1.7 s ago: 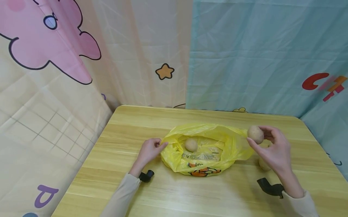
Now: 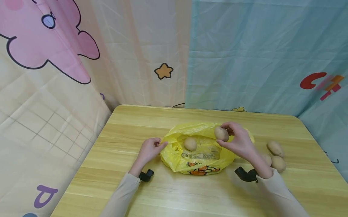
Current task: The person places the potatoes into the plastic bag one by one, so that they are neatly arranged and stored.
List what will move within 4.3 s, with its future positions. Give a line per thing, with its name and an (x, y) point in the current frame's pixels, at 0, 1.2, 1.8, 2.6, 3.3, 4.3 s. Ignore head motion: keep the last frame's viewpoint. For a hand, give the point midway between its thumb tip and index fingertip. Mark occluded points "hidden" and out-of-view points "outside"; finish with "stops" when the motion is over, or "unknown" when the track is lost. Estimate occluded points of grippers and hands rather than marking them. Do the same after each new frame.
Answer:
round potato: (221, 134) (210, 139) (206, 140) (204, 142) stops
right hand: (219, 136) (207, 140) (203, 142) (202, 144) stops

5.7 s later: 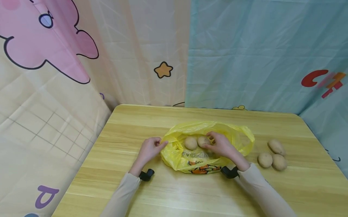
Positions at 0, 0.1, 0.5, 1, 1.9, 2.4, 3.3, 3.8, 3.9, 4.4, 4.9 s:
right hand: (204, 141) (204, 141) (206, 140) (211, 139) (221, 133) (235, 129) (254, 128) (263, 130) (264, 130) (268, 133) (270, 135)

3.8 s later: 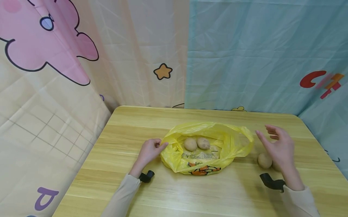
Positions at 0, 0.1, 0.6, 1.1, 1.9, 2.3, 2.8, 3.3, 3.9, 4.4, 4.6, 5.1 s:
right hand: (262, 130) (263, 131) (267, 134) (269, 136) (273, 141) (273, 142) stops

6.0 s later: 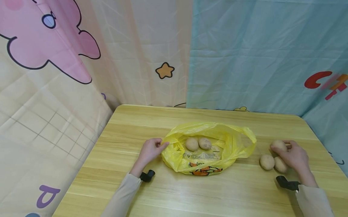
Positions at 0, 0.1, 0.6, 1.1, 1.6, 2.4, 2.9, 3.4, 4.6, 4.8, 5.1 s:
oblong potato: (279, 148) (280, 147) (281, 145) (281, 143) (280, 141) (277, 140) (274, 139) (270, 139) (246, 135) (241, 134) (233, 133)
right hand: (280, 145) (280, 145) (282, 143) (280, 140) (279, 139) (277, 137) (274, 137) (267, 137) (243, 135) (239, 134) (231, 134)

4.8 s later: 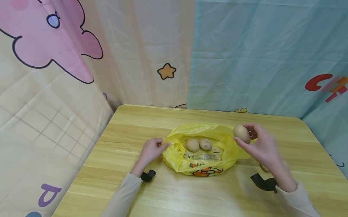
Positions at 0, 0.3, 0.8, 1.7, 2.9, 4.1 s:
oblong potato: (242, 134) (234, 134) (225, 137) (218, 140) stops
right hand: (240, 135) (232, 135) (223, 137) (216, 140) stops

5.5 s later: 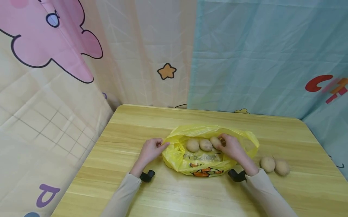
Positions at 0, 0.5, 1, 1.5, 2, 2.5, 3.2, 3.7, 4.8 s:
right hand: (217, 142) (219, 142) (230, 139) (242, 140) (251, 141) (261, 143) (267, 148) (264, 155) (263, 165)

